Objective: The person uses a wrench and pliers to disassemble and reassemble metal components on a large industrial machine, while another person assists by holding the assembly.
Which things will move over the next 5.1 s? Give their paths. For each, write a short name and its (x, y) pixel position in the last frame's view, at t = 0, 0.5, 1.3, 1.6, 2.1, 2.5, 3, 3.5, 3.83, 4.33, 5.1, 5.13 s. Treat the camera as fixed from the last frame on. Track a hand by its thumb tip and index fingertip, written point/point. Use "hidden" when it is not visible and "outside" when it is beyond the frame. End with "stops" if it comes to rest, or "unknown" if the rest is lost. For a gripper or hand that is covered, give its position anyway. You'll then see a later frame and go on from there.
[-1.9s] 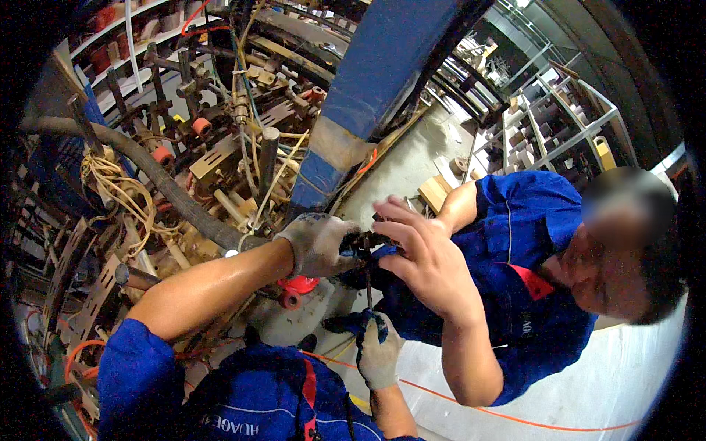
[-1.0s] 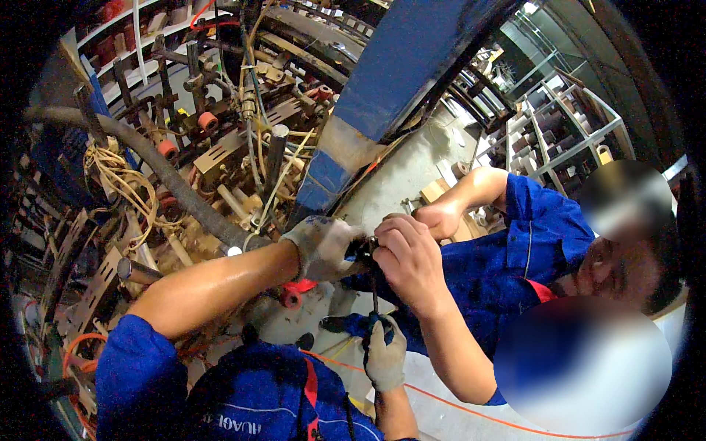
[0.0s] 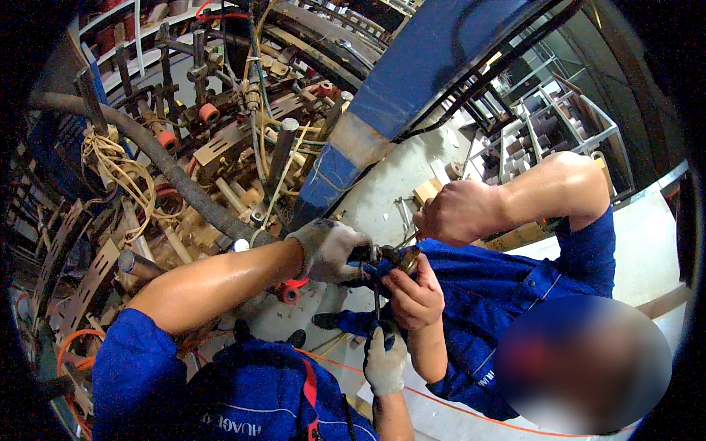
right hand: (376, 332)/(375, 330) (367, 331)/(368, 326) (366, 335)/(363, 332) (362, 337)/(359, 338) (362, 336)/(360, 333) (352, 347)/(361, 333) (363, 338)/(363, 334) (368, 333)/(365, 332) (364, 335)/(364, 331) (369, 333)/(367, 329) (362, 337)/(368, 325) (362, 337)/(368, 326)

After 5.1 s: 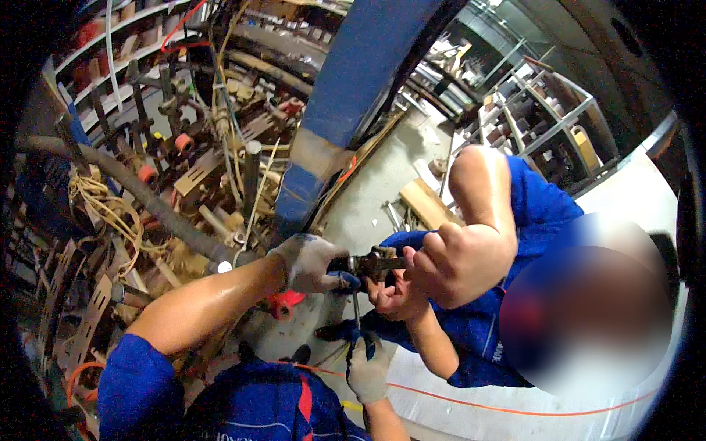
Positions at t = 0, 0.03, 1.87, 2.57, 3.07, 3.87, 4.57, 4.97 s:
right hand: (355, 344)/(360, 332) (356, 344)/(360, 333) (357, 346)/(353, 342) (350, 335)/(347, 331) (356, 330)/(354, 324) (359, 337)/(359, 333) stops

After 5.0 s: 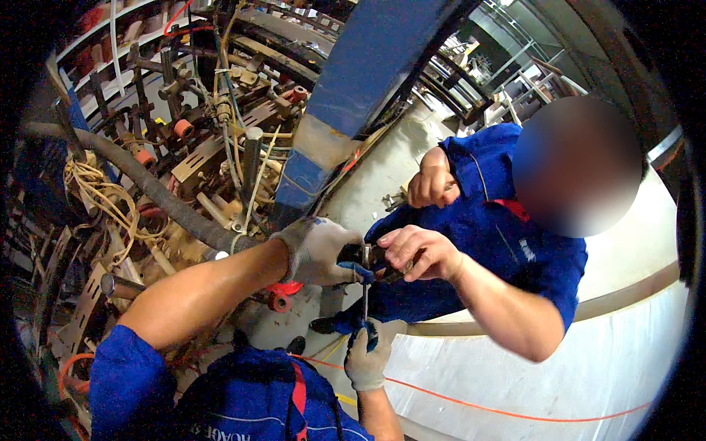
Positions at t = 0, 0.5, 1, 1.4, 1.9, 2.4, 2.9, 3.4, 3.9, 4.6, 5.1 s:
steel open-end wrench: (365, 300) (370, 308) (363, 306) (364, 305) (362, 302) (358, 303) (351, 301) (357, 285) (339, 291) (332, 321) (342, 340)
grey hose with metal end fitting: (355, 255) (361, 263) (358, 262) (357, 261) (354, 255) (351, 259) (347, 258) (344, 244) (333, 257) (333, 285) (338, 307)
left hand: (355, 278)/(355, 256) (358, 294)/(356, 261) (352, 285)/(359, 257) (347, 284)/(358, 254) (354, 282)/(355, 252) (347, 283)/(354, 255) (344, 282)/(351, 249) (337, 274)/(342, 229) (337, 281)/(342, 246) (333, 306)/(345, 269) (336, 328)/(353, 286)
right hand: (359, 330)/(361, 322) (362, 336)/(364, 325) (361, 331)/(362, 323) (359, 329)/(363, 321) (357, 327)/(365, 315) (351, 327)/(360, 319) (352, 328)/(356, 318) (354, 315)/(358, 302) (350, 336)/(350, 321) (349, 364)/(352, 349) (373, 384)/(364, 368)

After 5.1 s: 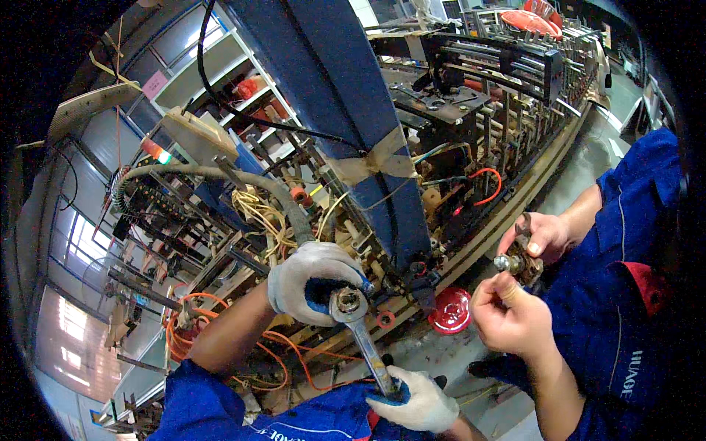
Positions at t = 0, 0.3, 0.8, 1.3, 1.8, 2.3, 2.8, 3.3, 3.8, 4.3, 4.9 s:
steel open-end wrench: (368, 347) (377, 359) (418, 394) (470, 313) (436, 293) (462, 283) (437, 368) (437, 387) (440, 388) (445, 391) (441, 382)
grey hose with metal end fitting: (342, 300) (335, 307) (340, 280) (361, 295) (361, 293) (367, 293) (322, 283) (314, 299) (310, 292) (348, 299) (357, 280)
left hand: (340, 320)/(361, 287) (337, 327)/(362, 287) (344, 317)/(362, 241) (368, 323)/(387, 250) (368, 327)/(387, 252) (374, 330)/(383, 260) (320, 320)/(318, 250) (320, 326)/(309, 265) (323, 325)/(313, 256) (354, 318)/(342, 266) (372, 305)/(366, 248)
right hand: (370, 402)/(381, 387) (388, 411)/(395, 385) (419, 405)/(422, 384) (404, 334)/(420, 305) (391, 306)/(412, 293) (413, 318)/(427, 309) (419, 379)/(427, 377) (430, 403)/(437, 399) (434, 405)/(442, 399) (438, 394)/(446, 385) (433, 399)/(440, 390)

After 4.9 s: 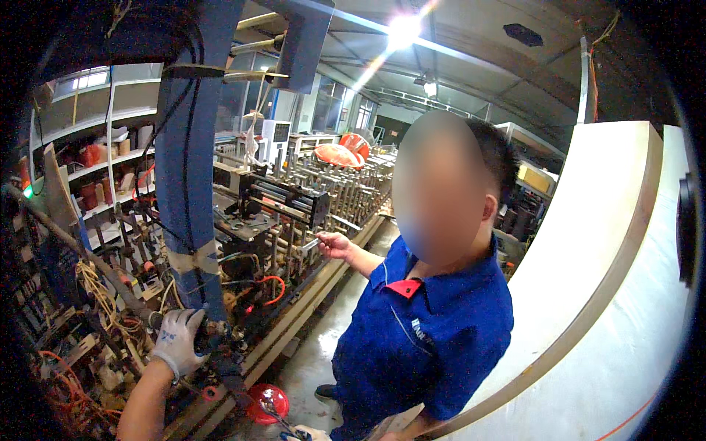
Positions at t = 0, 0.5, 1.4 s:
steel open-end wrench: (282, 423) (301, 433) (219, 429)
grey hose with metal end fitting: (195, 336) (222, 381) (216, 345)
left hand: (208, 358)/(200, 313) (235, 396)/(222, 365) (196, 430)/(201, 430)
right hand: (283, 437)/(286, 431) (295, 435)/(296, 430) outside/(240, 436)

